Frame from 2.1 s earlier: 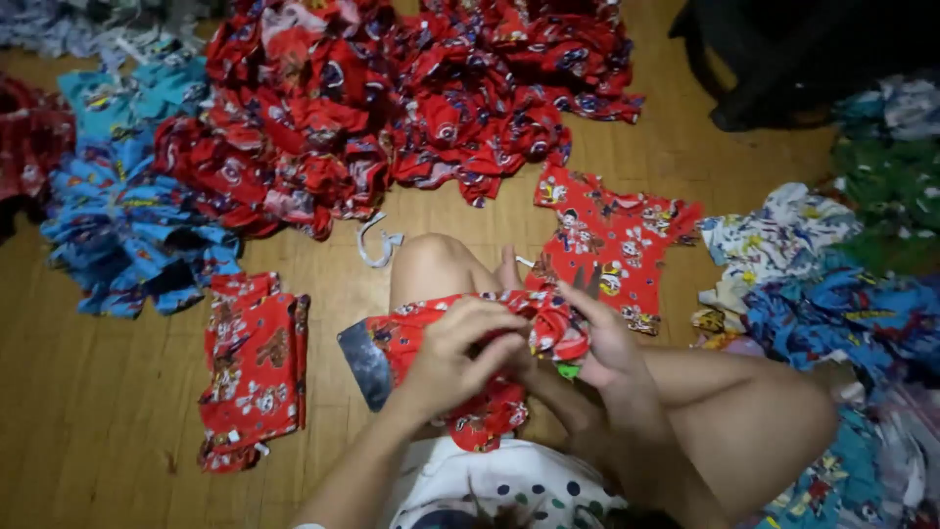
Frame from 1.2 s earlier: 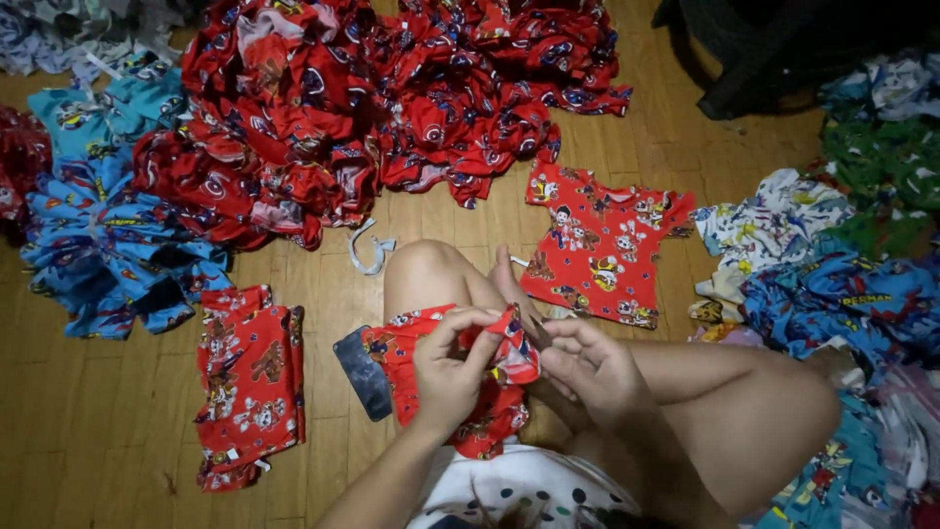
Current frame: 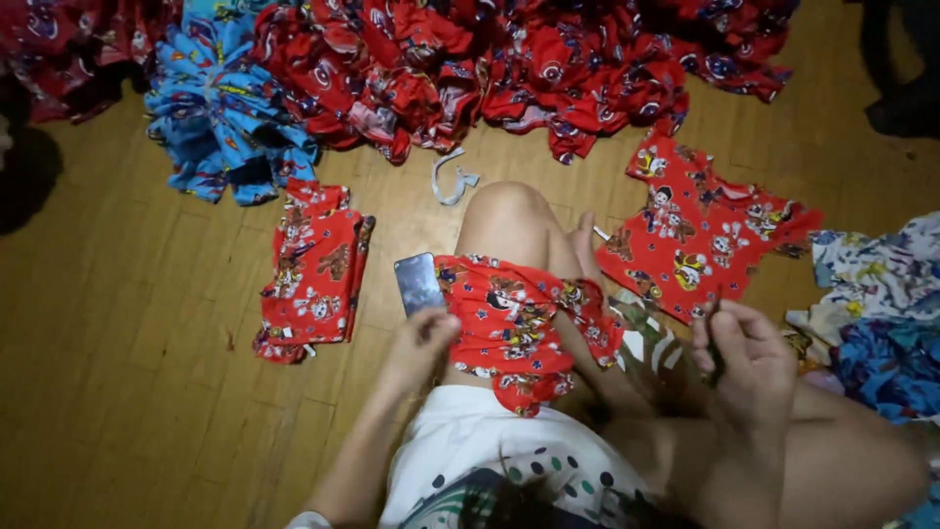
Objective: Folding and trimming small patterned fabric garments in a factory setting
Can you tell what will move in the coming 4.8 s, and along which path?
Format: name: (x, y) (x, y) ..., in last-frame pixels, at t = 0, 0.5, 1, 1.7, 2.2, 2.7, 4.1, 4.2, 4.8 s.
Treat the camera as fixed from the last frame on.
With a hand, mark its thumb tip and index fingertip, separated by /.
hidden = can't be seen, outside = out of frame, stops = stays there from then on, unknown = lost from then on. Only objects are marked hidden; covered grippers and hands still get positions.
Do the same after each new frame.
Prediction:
green-handled thread snips: (712, 341) (667, 343) (928, 367) outside outside outside outside outside hidden
red cartoon-print shorts: (517, 323) (567, 340) (666, 304) (800, 270) (820, 305) (832, 309) (810, 307) (847, 280) (857, 232)
left hand: (456, 327)/(454, 320) (560, 384)/(604, 329) (512, 303)/(533, 277) (823, 310)/(833, 238) (793, 314)/(834, 300) (809, 331)/(896, 307) (906, 330)/(929, 316) (878, 352)/(928, 351) (884, 247)/outside
right hand: (724, 318)/(718, 307) (619, 382)/(616, 277) (902, 382)/(879, 339) (852, 438)/(880, 367) (903, 378)/outside outside outside outside outside

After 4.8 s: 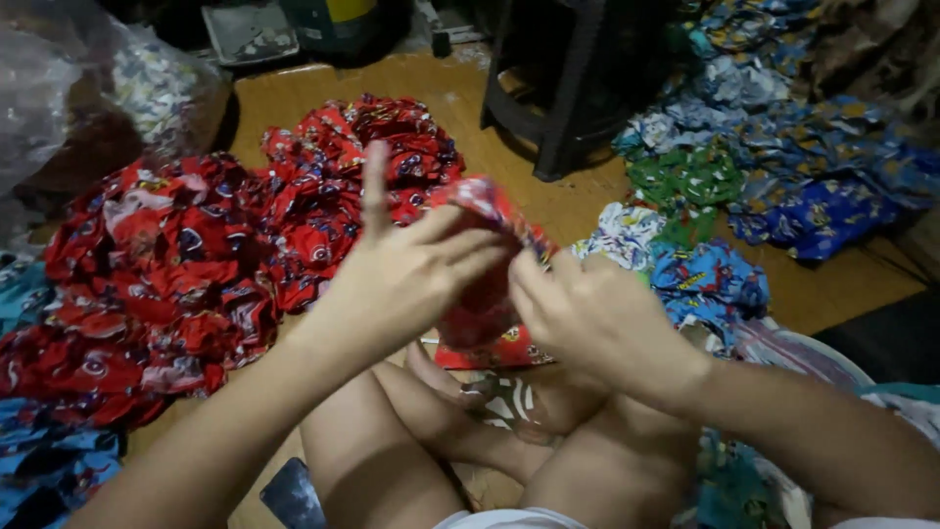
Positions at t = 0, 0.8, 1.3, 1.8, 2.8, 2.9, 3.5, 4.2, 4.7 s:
green-handled thread snips: hidden hidden (511, 330) (403, 496) hidden hidden hidden hidden hidden
red cartoon-print shorts: (482, 264) (490, 316) (415, 285) (340, 423) (483, 304) (499, 293) (514, 285) (505, 272) (459, 287)
small red cartoon-print T-shirt: (492, 335) (492, 335) (492, 335) (492, 335) (492, 335) (492, 335) (510, 248) (499, 243) (432, 282)
left hand: (476, 270)/(499, 239) (418, 290)/(423, 287) (315, 269)/(295, 214) (210, 471)/(179, 430) (441, 295)/(426, 278) (470, 275)/(452, 252) (466, 295)/(456, 299) (464, 276)/(435, 282) (419, 294)/(391, 263)
right hand: (543, 288)/(545, 271) (628, 266)/(601, 232) (471, 339)/(463, 296) outside/(369, 501) (512, 302)/(524, 299) (531, 290)/(541, 289) (563, 312)/(569, 316) (546, 275)/(572, 288) (512, 282)/(509, 287)

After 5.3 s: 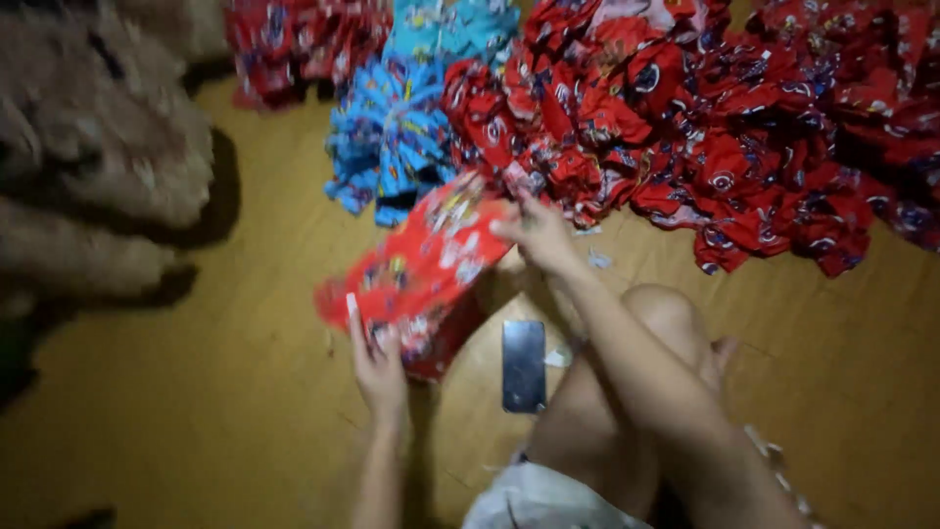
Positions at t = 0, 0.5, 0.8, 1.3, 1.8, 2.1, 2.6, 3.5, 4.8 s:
small red cartoon-print T-shirt: (419, 262) (427, 279) (465, 280) stops
small red cartoon-print T-shirt: hidden hidden hidden (571, 166) (687, 159) outside (908, 489) outside outside
left hand: (398, 331)/(359, 306) (421, 353)/(380, 341) (454, 290)/(437, 265) (524, 167)/(522, 162) (723, 216)/(750, 197) (891, 495)/(893, 471) outside/(935, 456) (915, 505)/outside outside
right hand: (502, 230)/(509, 215) (806, 292)/(807, 280) (932, 434)/(933, 432) outside outside outside outside outside outside

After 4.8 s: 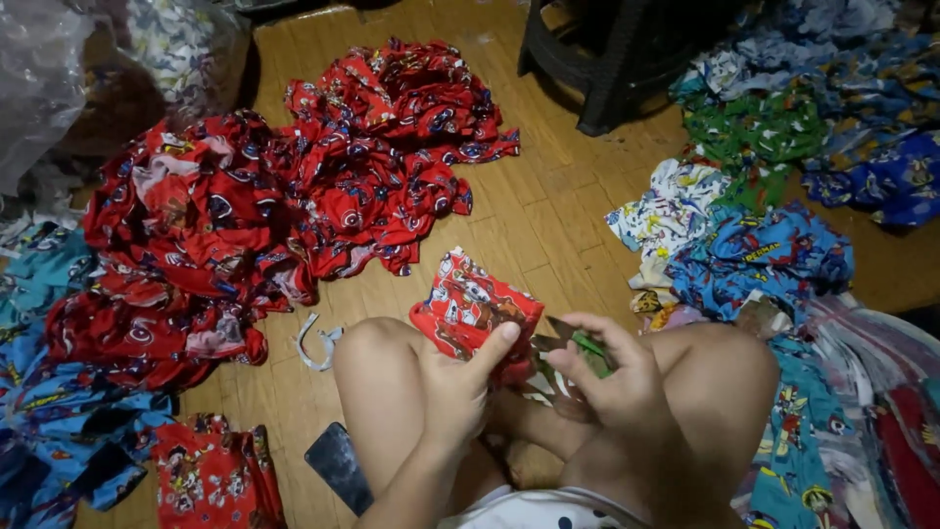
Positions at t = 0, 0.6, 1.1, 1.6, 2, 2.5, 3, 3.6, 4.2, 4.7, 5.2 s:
green-handled thread snips: (576, 344) (567, 343) (568, 342) (591, 348) (578, 351) (562, 355) (588, 331) (561, 339) (570, 346) (486, 383) (420, 412)
small red cartoon-print T-shirt: (477, 316) (484, 320) (484, 321) (503, 328) (553, 398) (510, 391) (530, 369) (471, 317) (496, 331) (425, 407) (413, 406)
left hand: (508, 330)/(506, 305) (515, 342)/(515, 326) (515, 343)/(515, 326) (521, 359)/(510, 331) (500, 400)/(493, 417) (516, 399)/(508, 396) (493, 398)/(497, 393) (504, 336)/(502, 324) (510, 361)/(501, 332) (377, 351)/(360, 322) (373, 504)/(371, 490)
right hand: (557, 362)/(562, 322) (552, 359)/(553, 332) (555, 363)/(555, 330) (572, 355)/(573, 312) (594, 347)/(579, 303) (546, 374)/(536, 353) (575, 324)/(560, 311) (542, 361)/(544, 325) (550, 354)/(551, 312) (509, 302)/(517, 289) (405, 433)/(413, 399)

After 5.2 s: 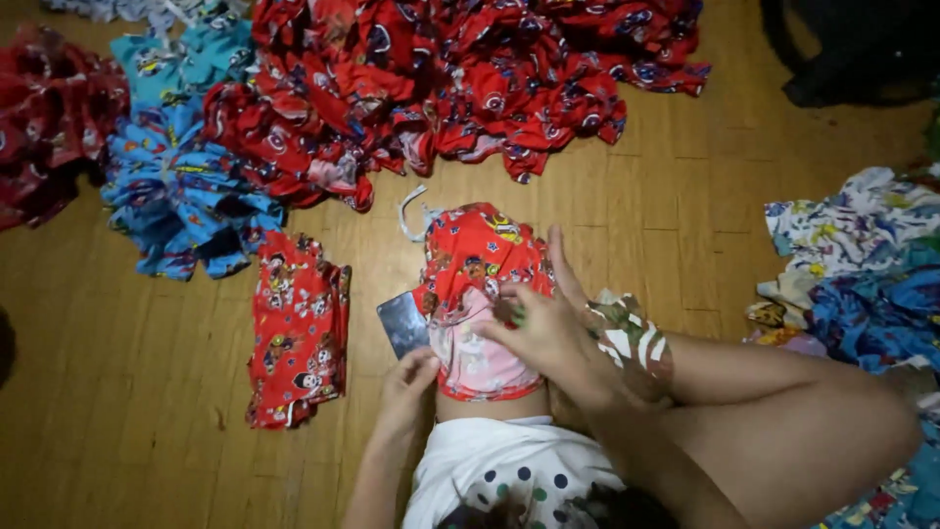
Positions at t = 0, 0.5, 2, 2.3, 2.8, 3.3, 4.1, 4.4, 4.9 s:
green-handled thread snips: (511, 312) (733, 224) (790, 266) hidden hidden hidden (690, 282) (662, 300) (652, 306)
small red cartoon-print T-shirt: (485, 301) (542, 254) (674, 228) stops
red cartoon-print shorts: hidden hidden hidden hidden outside outside (577, 341) (581, 349) (601, 359)
left hand: (432, 369)/(434, 357) (427, 249)/(435, 203) (589, 195)/(596, 183) (625, 198)/(623, 171) (619, 28)/(610, 19) outside (550, 257)/(533, 230) (549, 271)/(545, 236) (595, 292)/(597, 277)
right hand: (492, 324)/(509, 297) (716, 246)/(711, 217) (774, 272)/(781, 283) (738, 234)/(734, 221) (795, 229)/(797, 236) (796, 232)/(793, 237) (671, 285)/(675, 268) (632, 309)/(646, 268) (616, 321)/(630, 284)

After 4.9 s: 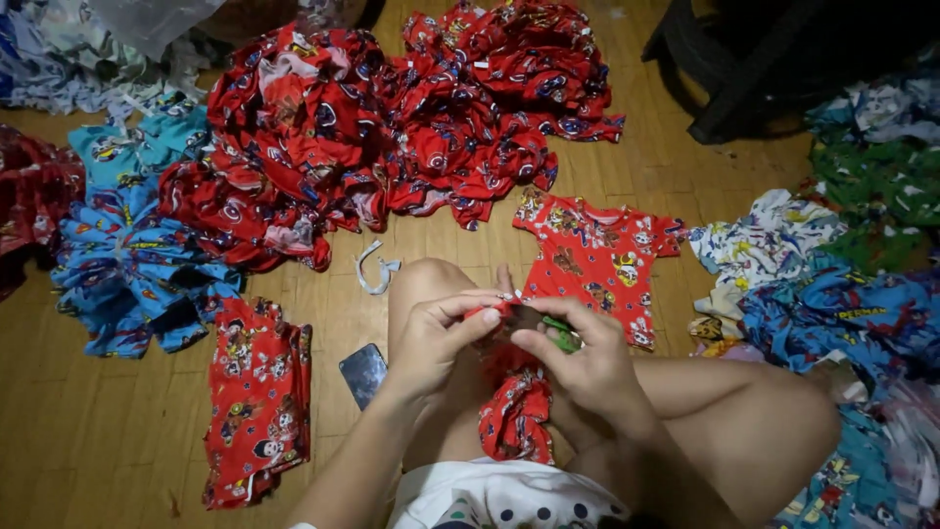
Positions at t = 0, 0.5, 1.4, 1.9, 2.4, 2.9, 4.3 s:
green-handled thread snips: (546, 325) (601, 306) (643, 315) (761, 305) hidden hidden (575, 383)
red cartoon-print shorts: (511, 379) (434, 316) (541, 332) (630, 292) (668, 188) (661, 306) (517, 259)
left hand: (498, 318)/(501, 305) (379, 229)/(344, 195) (549, 249)/(558, 265) (560, 305)/(544, 271) (507, 221)/(499, 190) (679, 272)/(638, 256) (387, 228)/(370, 164)
right hand: (518, 342)/(526, 308) (572, 312)/(587, 284) (610, 341)/(606, 323) (794, 320)/(724, 292) (861, 220)/(819, 202) (721, 288)/(701, 216) (532, 374)/(524, 324)

